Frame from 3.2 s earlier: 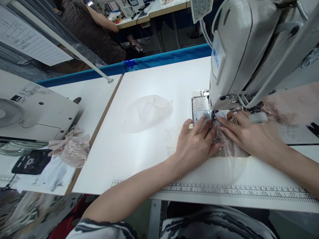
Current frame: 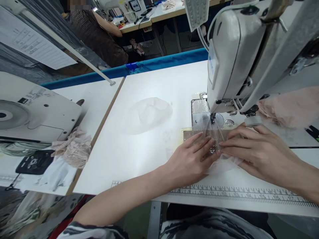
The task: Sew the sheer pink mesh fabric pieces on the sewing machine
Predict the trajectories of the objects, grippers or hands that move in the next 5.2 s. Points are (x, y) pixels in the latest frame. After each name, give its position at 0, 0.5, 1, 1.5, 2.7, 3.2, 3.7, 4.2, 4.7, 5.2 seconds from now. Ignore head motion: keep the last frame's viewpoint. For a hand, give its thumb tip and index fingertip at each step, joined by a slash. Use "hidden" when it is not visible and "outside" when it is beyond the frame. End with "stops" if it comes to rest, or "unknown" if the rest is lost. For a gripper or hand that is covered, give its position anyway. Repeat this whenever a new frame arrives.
sheer pink mesh piece: (219, 146) (219, 140) (217, 133) (215, 131) (214, 131) (213, 125) (214, 125) (213, 123) stops
left hand: (211, 165)/(220, 152) (210, 160)/(218, 147) (209, 145)/(215, 135) (210, 139)/(214, 126) (210, 146)/(217, 135) (209, 137)/(216, 126) (208, 139)/(215, 131) (209, 135)/(214, 127) (208, 133)/(214, 126) (213, 138)/(208, 120)
right hand: (231, 148)/(223, 152) (234, 144)/(222, 148) (229, 136)/(220, 136) (225, 132)/(218, 131) (227, 136)/(220, 137) (224, 130)/(218, 127) (224, 132)/(219, 132) (225, 129)/(217, 130) (225, 127)/(217, 127) (225, 129)/(217, 125)

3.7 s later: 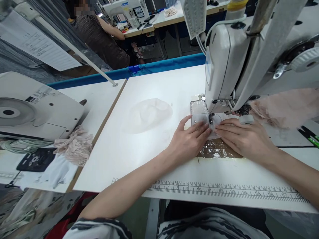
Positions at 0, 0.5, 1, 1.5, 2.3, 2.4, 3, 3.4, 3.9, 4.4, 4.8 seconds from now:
sheer pink mesh piece: (212, 125) (212, 123) (210, 123) (210, 123) (212, 141) (213, 141) (213, 137) (213, 136) (214, 133) stops
left hand: (206, 138)/(213, 130) (207, 134)/(212, 127) (207, 133)/(212, 126) (211, 137)/(206, 120) (209, 135)/(212, 126) (212, 138)/(212, 127) (213, 143)/(212, 128) (213, 143)/(212, 127) (211, 144)/(212, 141) (210, 146)/(214, 135) (209, 145)/(213, 135)
right hand: (221, 132)/(217, 131) (223, 129)/(215, 129) (222, 127)/(215, 127) (222, 128)/(215, 125) (223, 136)/(214, 132) (221, 136)/(216, 131) (220, 135)/(216, 118) (220, 134)/(216, 119) (220, 153)/(217, 136) (224, 143)/(215, 141) (225, 141)/(215, 140)

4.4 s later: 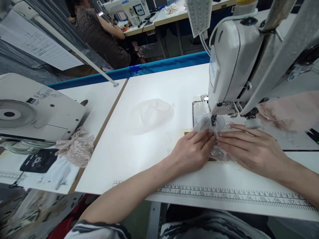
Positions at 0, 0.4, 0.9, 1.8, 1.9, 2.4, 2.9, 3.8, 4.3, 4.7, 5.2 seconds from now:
sheer pink mesh piece: (216, 136) (216, 136) (215, 133) (214, 128) (213, 125) (213, 125) (211, 119) (204, 121) (212, 148) (204, 157) (209, 146)
left hand: (212, 149)/(217, 137) (212, 148)/(216, 138) (211, 146)/(217, 136) (209, 144)/(214, 135) (211, 143)/(214, 132) (214, 148)/(214, 134) (216, 143)/(212, 125) (217, 152)/(218, 145) (210, 142)/(207, 145) (216, 144)/(211, 137) (217, 144)/(210, 144)
right hand: (228, 146)/(218, 144) (229, 144)/(218, 142) (228, 140)/(218, 139) (228, 139)/(218, 138) (229, 137)/(218, 136) (228, 141)/(217, 136) (226, 133)/(218, 128) (233, 133)/(223, 127) (219, 146)/(218, 139) (218, 147)/(217, 149) (217, 149)/(218, 139)

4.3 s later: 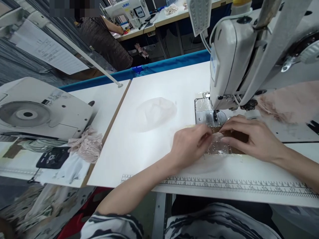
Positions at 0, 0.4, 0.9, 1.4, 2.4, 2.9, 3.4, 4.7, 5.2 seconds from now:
sheer pink mesh piece: (214, 141) (207, 149) (211, 139) (213, 141) (213, 145) (215, 148) (217, 135) (219, 132) (219, 132)
left hand: (212, 135)/(209, 138) (218, 137)/(212, 131) (218, 136)/(212, 137) (218, 138)/(216, 137) (217, 136)/(216, 139) (223, 147)/(222, 148) (216, 139)/(214, 121) (216, 135)/(219, 125) (216, 135)/(219, 125)
right hand: (221, 139)/(219, 133) (220, 138)/(219, 142) (219, 140)/(219, 133) (221, 134)/(220, 135) (220, 139)/(216, 139) (230, 146)/(228, 147) (223, 130)/(221, 132) (230, 130)/(221, 124) (230, 130)/(222, 124)

